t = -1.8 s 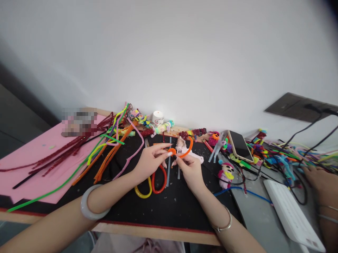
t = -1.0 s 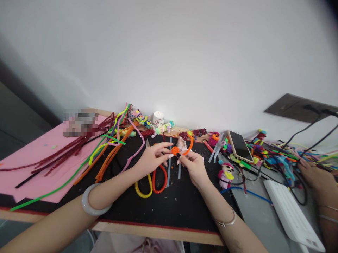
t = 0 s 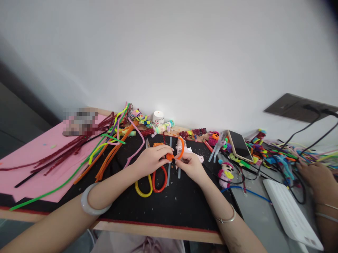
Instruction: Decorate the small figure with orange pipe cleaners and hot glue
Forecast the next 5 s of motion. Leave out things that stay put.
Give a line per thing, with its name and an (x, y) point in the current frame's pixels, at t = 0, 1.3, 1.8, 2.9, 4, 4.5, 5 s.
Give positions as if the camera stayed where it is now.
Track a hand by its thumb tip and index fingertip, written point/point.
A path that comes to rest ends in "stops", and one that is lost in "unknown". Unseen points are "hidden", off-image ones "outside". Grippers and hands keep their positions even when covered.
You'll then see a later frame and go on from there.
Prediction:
left hand: (169, 160)/(174, 155) (171, 161)/(172, 155) (170, 161)/(172, 154) (167, 149)/(166, 154) (172, 155)/(172, 151) (174, 159)/(174, 154) (174, 160)/(174, 156)
right hand: (174, 160)/(172, 163) (176, 155)/(181, 163) (176, 155)/(179, 162) (175, 156)/(180, 164) (177, 154)/(182, 162) stops

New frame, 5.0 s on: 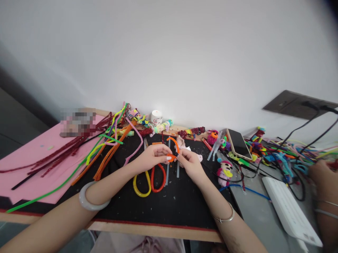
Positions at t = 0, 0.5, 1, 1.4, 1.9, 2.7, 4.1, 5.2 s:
orange pipe cleaner with coiled end: (172, 158) (173, 162) (168, 148) (166, 145) (164, 144) stops
pale pink hot glue gun: (182, 145) (182, 145) (182, 145) (182, 149) (189, 145) (187, 147) stops
left hand: (173, 159)/(172, 155) (174, 164)/(174, 160) (168, 150)/(167, 145) (167, 147)/(164, 142) (164, 144)/(162, 140) (165, 145)/(163, 141) (163, 142)/(161, 138) (165, 144)/(163, 140)
right hand: (176, 154)/(179, 161) (176, 153)/(179, 161) (190, 153)/(188, 143) (186, 156)/(187, 147) (184, 150)/(183, 148) (182, 151)/(182, 153) stops

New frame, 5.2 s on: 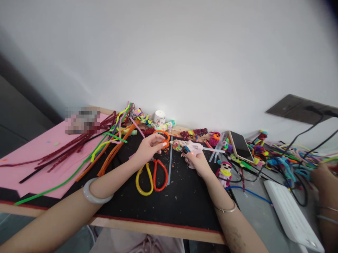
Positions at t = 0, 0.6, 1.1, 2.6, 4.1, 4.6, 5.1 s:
right hand: (184, 152)/(184, 153) (184, 152)/(184, 154) (184, 152)/(185, 154) (185, 151)/(185, 152) (186, 150)/(186, 152) (190, 148)/(189, 145) (187, 153)/(188, 145)

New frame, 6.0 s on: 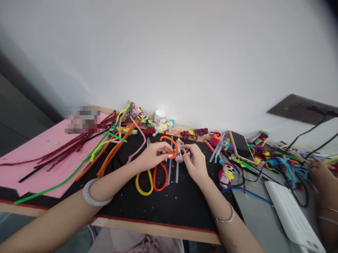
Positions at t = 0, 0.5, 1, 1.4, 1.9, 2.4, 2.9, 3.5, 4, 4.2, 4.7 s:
left hand: (172, 156)/(173, 153) (174, 161)/(176, 159) (172, 157)/(173, 154) (171, 155)/(172, 152) (172, 154)/(172, 151) (172, 153)/(172, 150) (172, 153)/(171, 149) stops
right hand: (184, 153)/(182, 148) (184, 156)/(185, 158) (185, 154)/(185, 157) (184, 155)/(183, 159) (182, 156)/(180, 160) (181, 157)/(180, 162) (180, 158)/(179, 162) (177, 159)/(174, 161) stops

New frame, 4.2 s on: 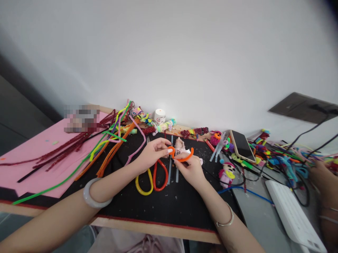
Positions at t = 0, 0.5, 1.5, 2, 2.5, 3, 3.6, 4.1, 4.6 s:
orange pipe cleaner with coiled end: (172, 151) (173, 152) (174, 151) (174, 150) (174, 150) (175, 150) (180, 147) (181, 146) (178, 150)
small orange pipe cleaner roll: hidden hidden hidden hidden hidden hidden hidden (160, 145) (168, 148)
left hand: (172, 151)/(172, 146) (172, 151)/(172, 146) (172, 150)/(171, 144) (173, 151)/(172, 140) (173, 152)/(171, 148) (173, 154)/(169, 157) (167, 144)/(167, 149) (162, 149)/(165, 141) (167, 151)/(171, 144)
right hand: (175, 159)/(172, 161) (175, 159)/(172, 161) (178, 158)/(174, 158) (179, 156)/(176, 152) (178, 155)/(176, 155) (178, 154)/(176, 155) (183, 151)/(181, 150) (185, 150)/(183, 149) (182, 153)/(179, 155)

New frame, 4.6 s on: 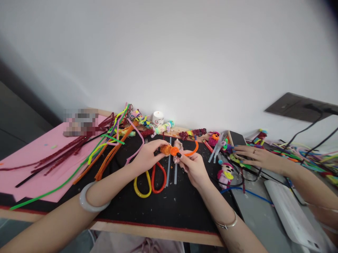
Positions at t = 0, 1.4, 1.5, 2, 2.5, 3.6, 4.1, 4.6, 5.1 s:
orange pipe cleaner with coiled end: (175, 151) (176, 151) (176, 151) (173, 153) (172, 153) (174, 157) stops
small orange pipe cleaner roll: (166, 150) (159, 144) (160, 145) hidden hidden (157, 145) stops
left hand: (165, 153)/(169, 145) (156, 147)/(164, 140) (155, 148)/(165, 139) (169, 157)/(175, 148) (168, 155)/(173, 151) (172, 158)/(173, 155) (173, 159)/(173, 155) stops

